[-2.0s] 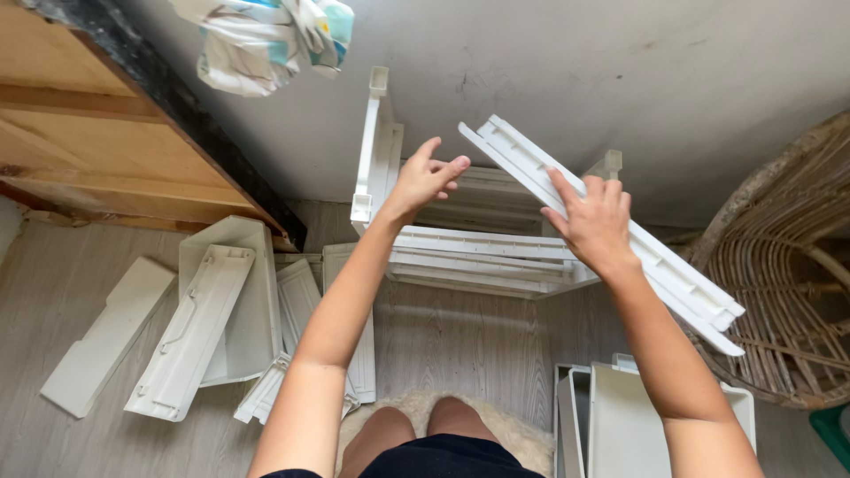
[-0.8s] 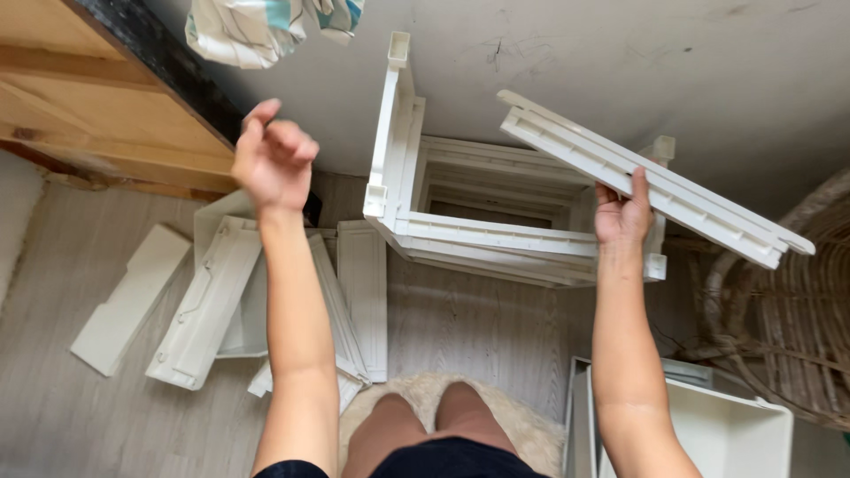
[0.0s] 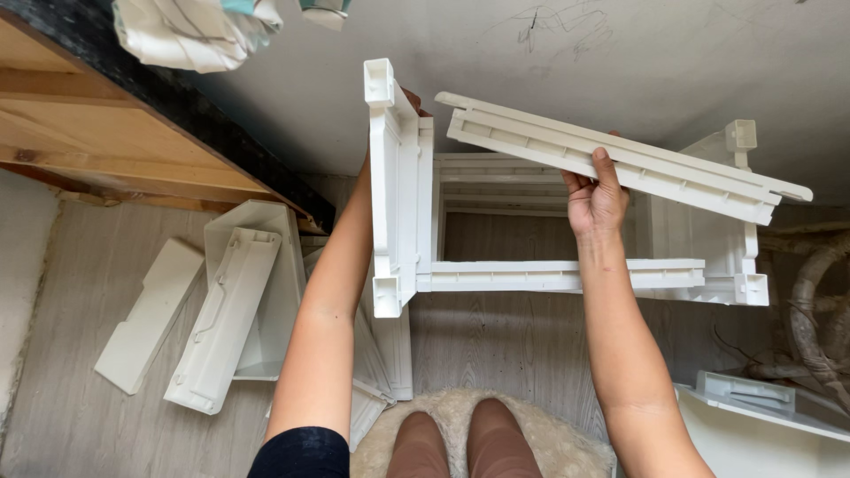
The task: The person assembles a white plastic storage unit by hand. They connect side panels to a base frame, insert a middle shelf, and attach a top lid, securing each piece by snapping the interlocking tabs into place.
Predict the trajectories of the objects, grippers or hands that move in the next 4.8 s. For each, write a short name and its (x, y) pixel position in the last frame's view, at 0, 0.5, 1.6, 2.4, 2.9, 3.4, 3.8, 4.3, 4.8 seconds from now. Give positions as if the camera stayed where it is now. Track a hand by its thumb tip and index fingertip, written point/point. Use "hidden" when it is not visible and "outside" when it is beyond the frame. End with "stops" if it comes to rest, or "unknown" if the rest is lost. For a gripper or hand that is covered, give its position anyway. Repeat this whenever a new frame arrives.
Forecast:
white plastic crossbar rail: (622, 159) (602, 154) (604, 163) (604, 163) (604, 163) (604, 163) (561, 161) (546, 143) (543, 149)
white plastic storage unit frame: (545, 219) (537, 226) (604, 271) stops
white side panel with corner posts: (365, 409) (365, 409) (365, 409) (365, 409) (370, 402) (434, 402) outside (828, 259) (794, 226)
left hand: (392, 96)/(419, 94) (400, 115)/(421, 106) (407, 284)/(403, 267) (439, 386)/(444, 380) (342, 363)/(340, 351) (491, 418)/(491, 415) (668, 201)/(682, 149) (663, 183)/(683, 134) (673, 192)/(694, 139)
right hand: (598, 151)/(609, 135) (577, 146)/(582, 130) (669, 177)/(671, 167) (509, 357)/(505, 352) (421, 374)/(418, 366) (498, 430)/(495, 405) outside (788, 345)/(808, 343) (771, 326)/(771, 323)

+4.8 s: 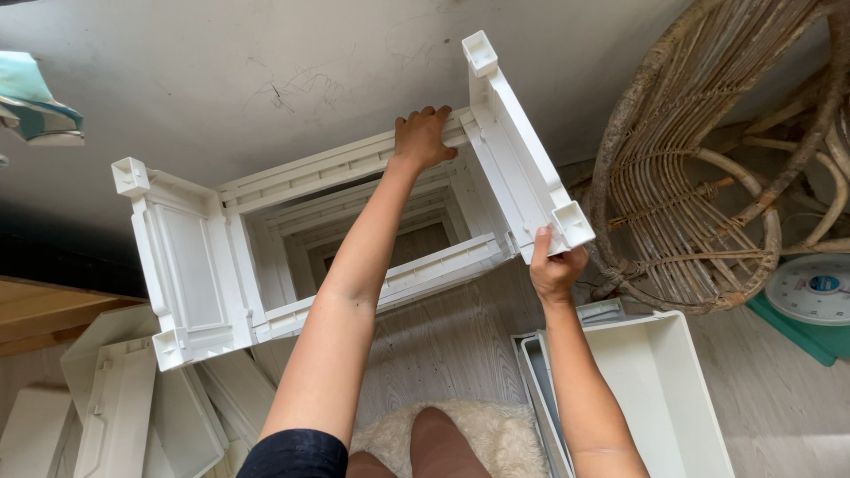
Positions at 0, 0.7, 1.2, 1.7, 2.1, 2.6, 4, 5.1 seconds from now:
white side panel with corner posts: (525, 149) (536, 161) (547, 169) (536, 163) (528, 157) (549, 157) (545, 158) (529, 167)
left hand: (453, 159)/(448, 113) (457, 161)/(452, 113) (462, 162)/(457, 115) (466, 155)/(460, 102) (478, 282)/(470, 224) (483, 284)/(493, 247) (486, 277)/(490, 243) (490, 267)/(489, 235)
right hand: (546, 231)/(547, 229) (541, 241)/(549, 228) (534, 261)/(534, 242) (526, 263)/(525, 241) (525, 257)/(529, 221) (531, 251)/(532, 231) (531, 249)/(533, 221) (538, 253)/(542, 227)

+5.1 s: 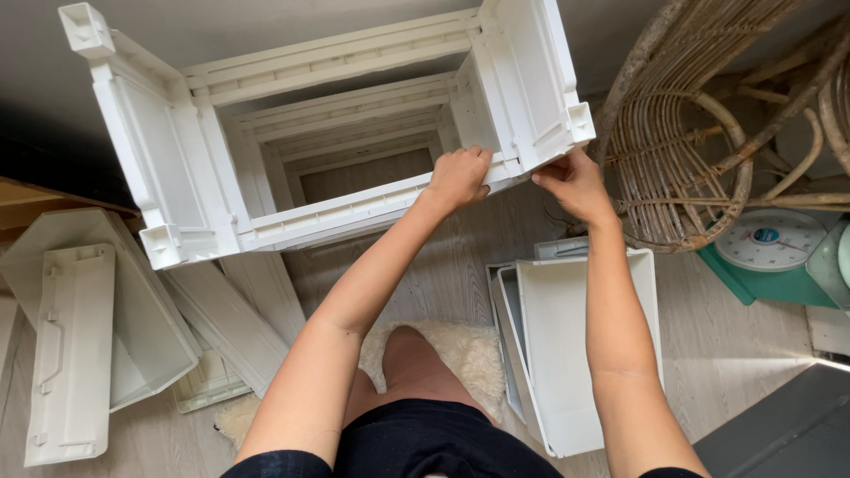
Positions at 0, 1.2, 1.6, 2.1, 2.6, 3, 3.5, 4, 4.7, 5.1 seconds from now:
white side panel with corner posts: (531, 82) (482, 83) (481, 81) (482, 82) (474, 78) (476, 81) (476, 86) (481, 90) (538, 63) (538, 63)
left hand: (486, 189)/(488, 155) (474, 190)/(466, 165) (494, 185)/(467, 159) (496, 177)/(508, 166) (491, 183)/(500, 175) (487, 184)/(496, 175) (488, 182)/(501, 169) (489, 182)/(504, 174) (228, 247)/(183, 223) (223, 242)/(219, 226)
right hand: (538, 175)/(545, 148) (495, 176)/(506, 159) (492, 177)/(505, 157) (491, 180)/(497, 172) (467, 191)/(484, 169) (485, 179)/(501, 157) (484, 179)/(497, 164) (481, 185)/(493, 176) (209, 237)/(194, 207) (232, 228)/(219, 202)

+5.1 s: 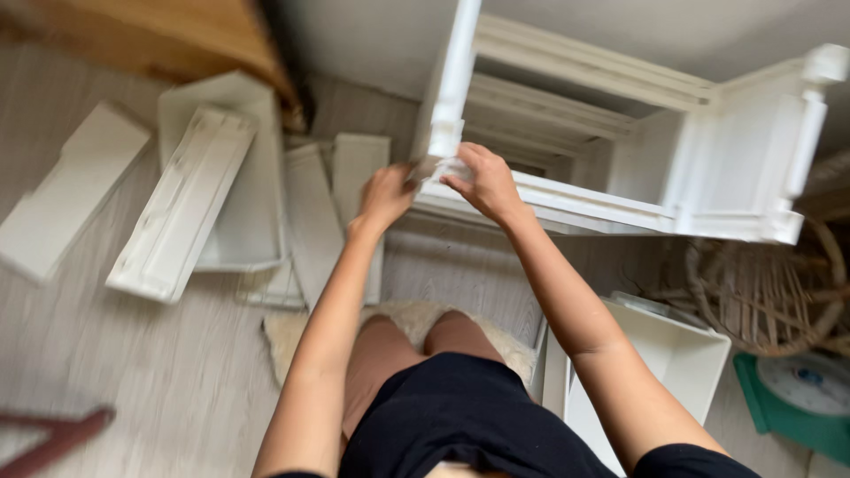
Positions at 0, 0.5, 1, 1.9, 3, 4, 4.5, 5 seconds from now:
white plastic crossbar rail: (594, 64) (594, 64) (594, 64) (594, 64) (594, 64) (594, 64) (625, 146) (546, 164)
white plastic storage unit frame: (584, 139) (584, 139) (584, 139) (584, 139) (584, 139) (578, 161) (559, 191) (486, 184)
white side panel with corner posts: (750, 154) (750, 154) (750, 154) (750, 154) (750, 154) (750, 154) (655, 288) (490, 318)
long white embossed panel: (356, 193) (356, 193) (356, 193) (393, 190) (518, 137) outside (757, 188) (612, 178)
left hand: (418, 180)/(417, 165) (568, 219)/(570, 198) (586, 214)/(596, 197) (408, 254)/(399, 250) (476, 296)/(476, 281) (496, 196)/(526, 191) (465, 185)/(494, 189) (426, 140)/(436, 140)
right hand: (450, 174)/(454, 148) outside (787, 186)/(782, 175) (431, 241)/(427, 241) (543, 236)/(542, 224) outside (790, 173)/(803, 162) (649, 168)/(660, 137)

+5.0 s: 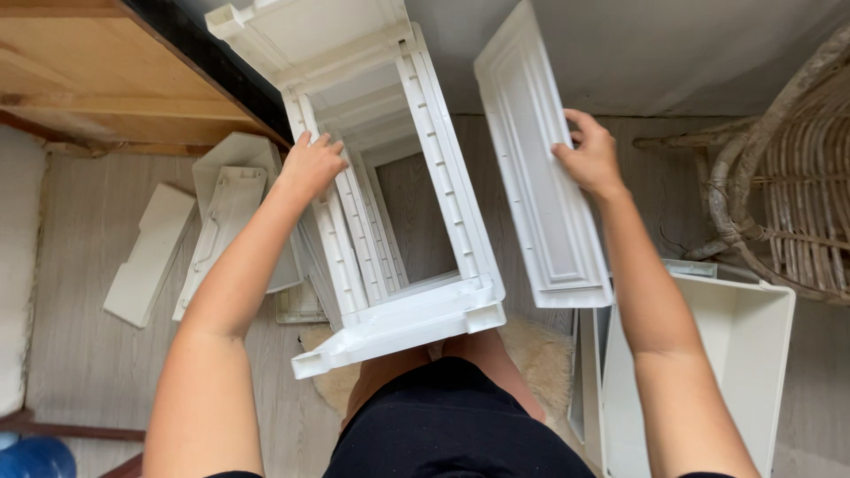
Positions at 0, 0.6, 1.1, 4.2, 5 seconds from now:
white plastic crossbar rail: (449, 166) (416, 140) (415, 145) (434, 174) (421, 150)
white plastic storage unit frame: (385, 199) (331, 203) (340, 209) (344, 203) (341, 171)
white side panel with corner posts: (405, 328) (387, 302) (378, 301) (383, 321) (386, 298)
long white embossed panel: (542, 162) (453, 143) (431, 154) (463, 186) (461, 167)
left hand: (330, 168)/(345, 166) (411, 149)/(355, 100) (411, 152)/(355, 104) (458, 163)/(470, 144) (465, 254)/(469, 248)
right hand: (557, 147)/(563, 112) (452, 133)/(455, 100) (414, 147)/(424, 112) (469, 295)/(465, 251) (473, 276)/(479, 253)

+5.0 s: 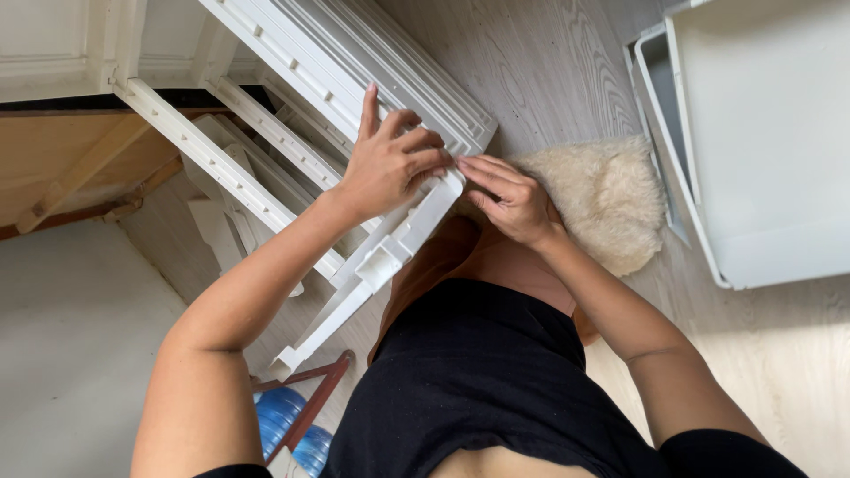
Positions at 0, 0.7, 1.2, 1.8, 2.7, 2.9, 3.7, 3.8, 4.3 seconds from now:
white plastic crossbar rail: (312, 73) (284, 72) (311, 86) (308, 108) (303, 110) (301, 113) (296, 83) (297, 87) (302, 96)
white plastic storage unit frame: (272, 133) (251, 136) (281, 165) (277, 160) (267, 156) stops
white side panel with corner posts: (375, 270) (383, 281) (380, 299) (358, 302) (354, 305) (351, 305) (341, 302) (347, 307) (354, 312)
long white embossed panel: (365, 73) (341, 64) (334, 82) (334, 87) (331, 98) (330, 99) (315, 65) (318, 69) (321, 74)
left hand: (443, 175)/(446, 163) (445, 181)/(439, 172) outside outside outside outside (295, 87)/(279, 77) (307, 95)/(310, 88) (318, 96)/(323, 92)
right hand: (467, 193)/(460, 166) (462, 195)/(467, 193) (263, 28)/outside outside outside outside (319, 84)/(321, 71) (327, 107)/(329, 86) (327, 116)/(330, 89)

